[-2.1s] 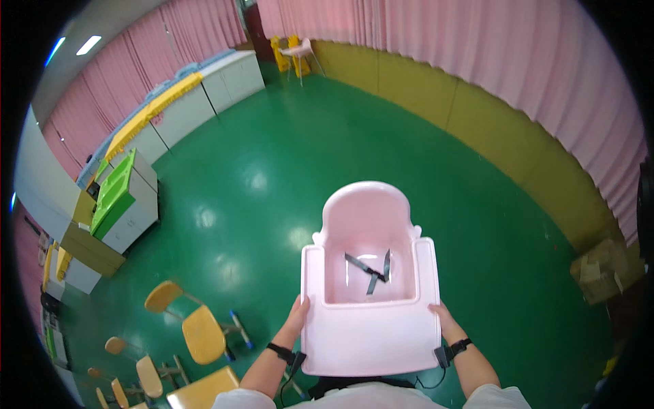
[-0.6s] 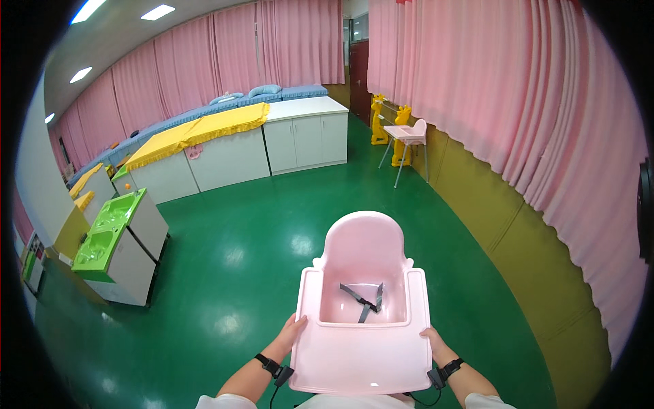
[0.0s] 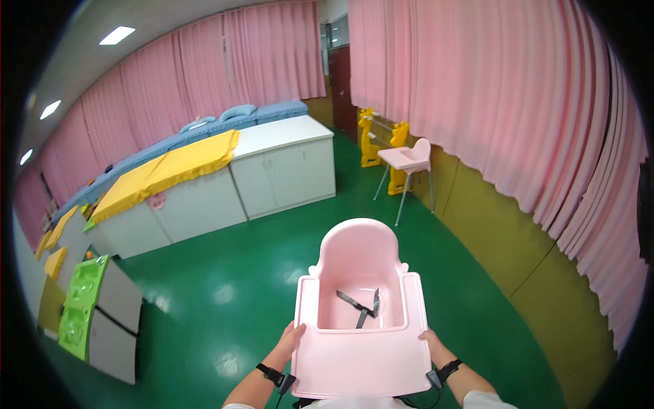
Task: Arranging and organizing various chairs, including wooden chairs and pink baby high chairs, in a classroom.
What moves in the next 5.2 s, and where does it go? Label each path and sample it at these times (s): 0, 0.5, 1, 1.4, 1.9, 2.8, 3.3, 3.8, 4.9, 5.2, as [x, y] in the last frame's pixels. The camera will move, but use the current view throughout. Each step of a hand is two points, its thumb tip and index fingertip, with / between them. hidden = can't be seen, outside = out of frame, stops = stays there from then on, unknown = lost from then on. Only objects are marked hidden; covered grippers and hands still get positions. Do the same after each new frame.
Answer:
pink high chair with gray straps: [361, 314] [398, 186] [411, 148] [423, 140] [431, 142] [434, 151] [454, 124] [454, 124] hidden hidden
left hand: [305, 326]/[307, 323] [361, 223]/[363, 225] [396, 183]/[397, 188] [418, 179]/[419, 184] [426, 180]/[426, 184] [427, 181]/[425, 184] [430, 179]/[426, 180] [452, 189]/[451, 191] [475, 282]/[474, 284] [509, 306]/[506, 307]
right hand: [421, 338]/[413, 328] [440, 250]/[433, 250] [450, 215]/[446, 220] [454, 205]/[452, 209] [455, 204]/[452, 210] [459, 209]/[456, 218] [435, 201]/[438, 204] [412, 206]/[414, 210] [382, 278]/[381, 281] [413, 350]/[409, 354]

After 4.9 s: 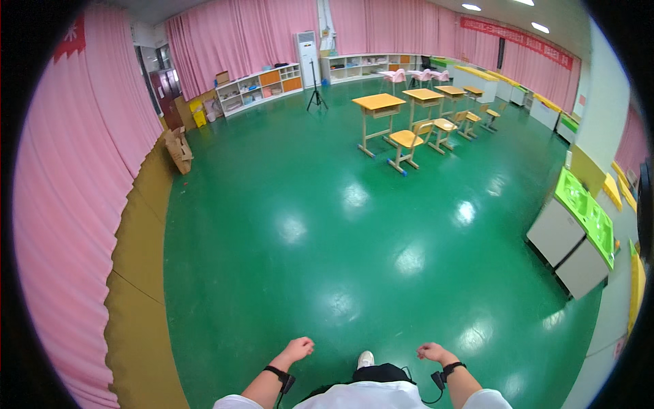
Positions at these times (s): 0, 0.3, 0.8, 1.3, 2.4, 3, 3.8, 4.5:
left hand: [312, 345]/[311, 346] [269, 316]/[271, 318] [289, 182]/[289, 186] [280, 159]/[281, 162] [297, 108]/[297, 110] [323, 84]/[323, 86] [330, 80]/[330, 82] [355, 70]/[355, 71]
right hand: [419, 352]/[418, 352] [384, 279]/[383, 281] [386, 196]/[387, 200] [358, 148]/[358, 152] [343, 99]/[344, 102] [354, 93]/[355, 95] [365, 80]/[366, 82] [377, 78]/[378, 80]

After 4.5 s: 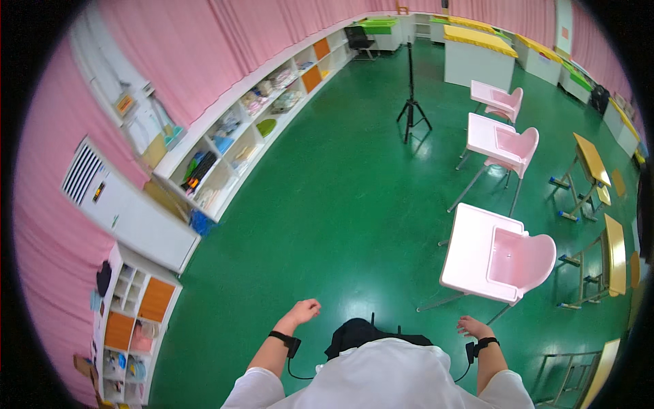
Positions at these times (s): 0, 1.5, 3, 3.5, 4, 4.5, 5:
pink baby high chair: [499, 258] [504, 253] [552, 392] hidden hidden hidden hidden
left hand: [320, 306]/[320, 307] [486, 217]/[480, 224] [575, 359]/[563, 364] unknown
right hand: [461, 322]/[461, 323] [482, 302]/[474, 304] outside outside unknown

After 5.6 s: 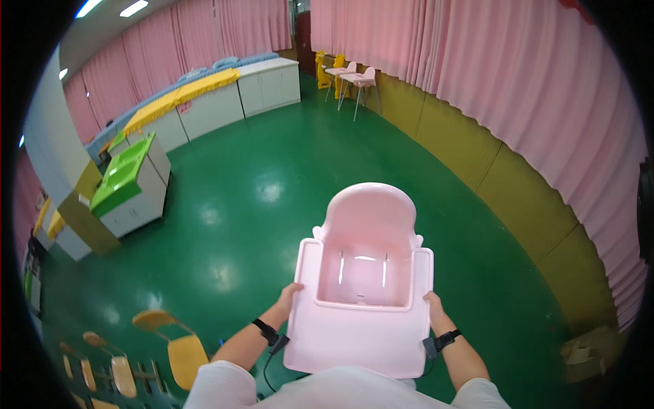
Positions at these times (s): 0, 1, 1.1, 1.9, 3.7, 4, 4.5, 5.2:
pink baby high chair: [363, 286] [323, 114] [325, 112] [353, 83] [382, 94] [381, 92] [380, 89] hidden
left hand: [301, 286]/[312, 290] [292, 119]/[298, 124] [294, 117]/[300, 121] [333, 84]/[336, 87] [373, 90]/[374, 93] [372, 90]/[372, 94] [374, 86]/[373, 87] [394, 107]/[395, 110]
right hand: [424, 296]/[412, 294] [353, 119]/[348, 124] [355, 118]/[349, 122] [373, 87]/[370, 91] [392, 101]/[392, 101] [390, 98]/[390, 98] [384, 99]/[384, 101] [353, 111]/[357, 113]

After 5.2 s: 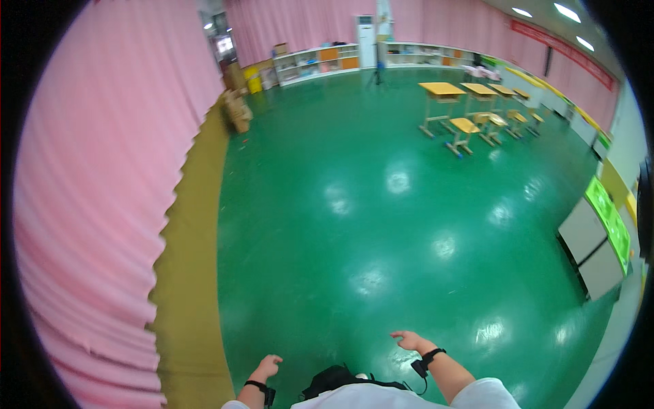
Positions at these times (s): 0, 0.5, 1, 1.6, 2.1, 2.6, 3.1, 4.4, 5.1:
left hand: [279, 365]/[282, 361] [310, 262]/[308, 263] [378, 174]/[377, 177] [357, 136]/[356, 140] [375, 109]/[375, 111] [361, 93]/[361, 95] [386, 77]/[385, 78] [406, 63]/[405, 64] [433, 59]/[433, 60]
right hand: [402, 342]/[393, 335] [458, 321]/[454, 324] [460, 218]/[458, 221] [440, 144]/[439, 147] [433, 121]/[432, 123] [417, 94]/[416, 95] [424, 91]/[423, 93] [434, 73]/[433, 75] [447, 70]/[446, 71]

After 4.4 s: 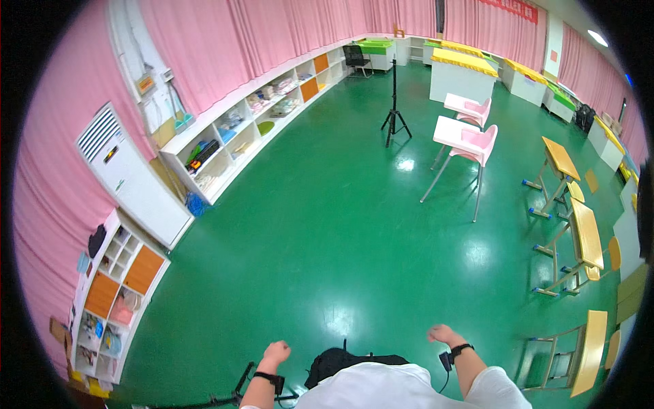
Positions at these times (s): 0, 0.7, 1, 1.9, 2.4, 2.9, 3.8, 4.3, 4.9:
pink baby high chair: [468, 141] [468, 141] [468, 141] [468, 141] [468, 138] [473, 142] [539, 178] [568, 262] outside
left hand: [289, 348]/[287, 346] [339, 176]/[339, 178] [366, 148]/[367, 150] [413, 118]/[413, 120] [453, 131]/[450, 136] [475, 137]/[473, 144] [553, 182]/[547, 191] [581, 270]/[571, 277] [565, 401]/[555, 404]
right hand: [431, 333]/[431, 336] [431, 228]/[428, 230] [429, 202]/[427, 205] [440, 158]/[440, 162] [460, 154]/[458, 166] [473, 163]/[468, 168] [523, 191]/[521, 196] [533, 284]/[527, 288] outside

